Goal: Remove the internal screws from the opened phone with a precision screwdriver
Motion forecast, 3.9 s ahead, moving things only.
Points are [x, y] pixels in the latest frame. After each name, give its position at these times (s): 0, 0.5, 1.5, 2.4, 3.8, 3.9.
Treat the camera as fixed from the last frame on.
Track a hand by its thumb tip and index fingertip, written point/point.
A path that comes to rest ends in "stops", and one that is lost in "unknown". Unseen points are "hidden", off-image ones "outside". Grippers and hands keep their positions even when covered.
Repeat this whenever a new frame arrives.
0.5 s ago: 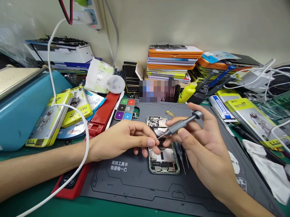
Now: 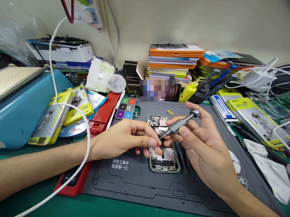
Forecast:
gray precision screwdriver: [179, 124] [178, 124] [179, 124] [185, 121] [167, 137] [167, 137]
left hand: [162, 143]/[158, 145] [162, 143]/[159, 145] [163, 143]/[159, 147] [156, 130]/[155, 137] [153, 122]/[144, 137] [153, 122]/[144, 138]
right hand: [182, 124]/[186, 104] [181, 123]/[184, 105] [180, 124]/[185, 104] [187, 121]/[193, 102] [163, 148]/[168, 122] [162, 148]/[168, 122]

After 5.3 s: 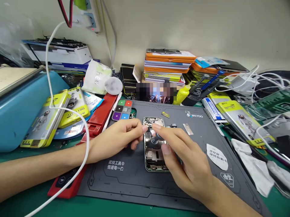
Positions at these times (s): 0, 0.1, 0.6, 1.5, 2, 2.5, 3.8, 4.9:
gray precision screwdriver: [155, 139] [156, 140] [157, 143] [171, 138] [170, 134] [169, 134] [168, 135] [167, 145]
left hand: [150, 125]/[140, 140] [151, 126]/[140, 140] [147, 139]/[134, 151] [145, 151]/[147, 155] [146, 151]/[148, 152] [146, 149]/[146, 152] [146, 151]/[147, 153] [139, 124]/[136, 141]
right hand: [166, 148]/[155, 126] [166, 147]/[154, 127] [156, 148]/[153, 126] [168, 144]/[180, 118] [169, 137]/[180, 116] [167, 137]/[178, 116] [168, 138]/[175, 117] [162, 155]/[170, 128]

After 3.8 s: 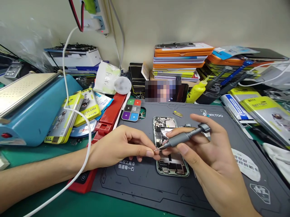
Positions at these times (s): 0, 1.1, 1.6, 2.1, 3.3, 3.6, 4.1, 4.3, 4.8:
gray precision screwdriver: [183, 137] [182, 148] [175, 152] hidden [167, 158] [168, 158] [167, 156] [167, 155] [171, 154]
left hand: [158, 154]/[159, 155] [149, 124]/[147, 143] [149, 125]/[143, 145] [150, 129]/[139, 149] [152, 131]/[136, 149] [151, 128]/[138, 147] [150, 131]/[138, 146] [151, 132]/[139, 146] [152, 136]/[138, 147]
right hand: [183, 140]/[191, 117] [176, 158]/[186, 130] [172, 164]/[178, 139] unknown

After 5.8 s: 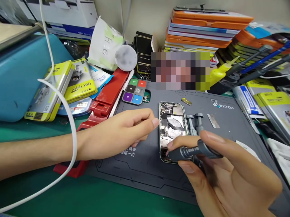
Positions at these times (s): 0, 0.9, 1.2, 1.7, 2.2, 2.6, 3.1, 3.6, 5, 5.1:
gray precision screwdriver: [193, 152] [193, 160] [193, 164] [195, 173] [216, 154] [233, 139] [216, 130] [209, 130] [216, 127] [208, 135]
left hand: [159, 122]/[143, 136] [162, 125]/[141, 138] [164, 127]/[142, 141] [169, 131]/[140, 144] [164, 117]/[141, 137] [169, 127]/[153, 135] [166, 142]/[165, 145] [168, 148]/[165, 148] [160, 113]/[154, 130] [160, 117]/[154, 132]

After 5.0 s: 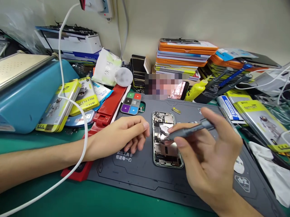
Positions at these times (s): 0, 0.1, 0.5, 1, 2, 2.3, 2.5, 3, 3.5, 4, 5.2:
gray precision screwdriver: [189, 131] [183, 137] [175, 144] [170, 147] [203, 120] [201, 122] [197, 125] [196, 127] [198, 128] [196, 129] [200, 128]
opened phone: [166, 139] [166, 139] [166, 139] [166, 139] [166, 139] [166, 139] [166, 138] [158, 140] [155, 139] [152, 140] [153, 141]
left hand: [151, 122]/[147, 136] [151, 125]/[147, 138] [152, 130]/[146, 144] [154, 131]/[148, 146] [152, 163]/[167, 162] [155, 165]/[171, 161] [157, 168]/[168, 163] [154, 166]/[163, 163] [156, 175]/[161, 160] [158, 178]/[160, 155] [157, 182]/[162, 158]
right hand: [180, 138]/[203, 109] [172, 145]/[191, 118] [169, 155]/[180, 127] [179, 156]/[172, 129] [208, 114]/[211, 95] [197, 115]/[196, 102] [195, 117]/[192, 104] [194, 119]/[190, 105] [196, 121]/[192, 104] [194, 122]/[191, 104] [200, 117]/[194, 104]

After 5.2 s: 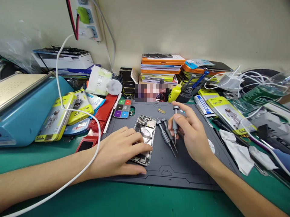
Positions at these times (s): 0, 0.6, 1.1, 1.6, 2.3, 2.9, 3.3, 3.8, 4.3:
gray precision screwdriver: [175, 121] [176, 117] [179, 118] [177, 124] [161, 128] [158, 130] [158, 130] [159, 129] [159, 127]
opened phone: [143, 139] [137, 133] [138, 135] [142, 139] stops
left hand: [146, 169]/[150, 150] [145, 164]/[139, 150] [136, 145]/[147, 129] [134, 148]/[151, 140] [139, 148]/[151, 147] [139, 147]/[151, 149] stops
right hand: [174, 113]/[170, 104] [176, 111]/[180, 100] [177, 116]/[187, 98] [171, 127]/[183, 105] [156, 134]/[159, 115] [156, 135]/[158, 117] [158, 135]/[157, 116] [158, 134]/[159, 116] [157, 132]/[159, 114]

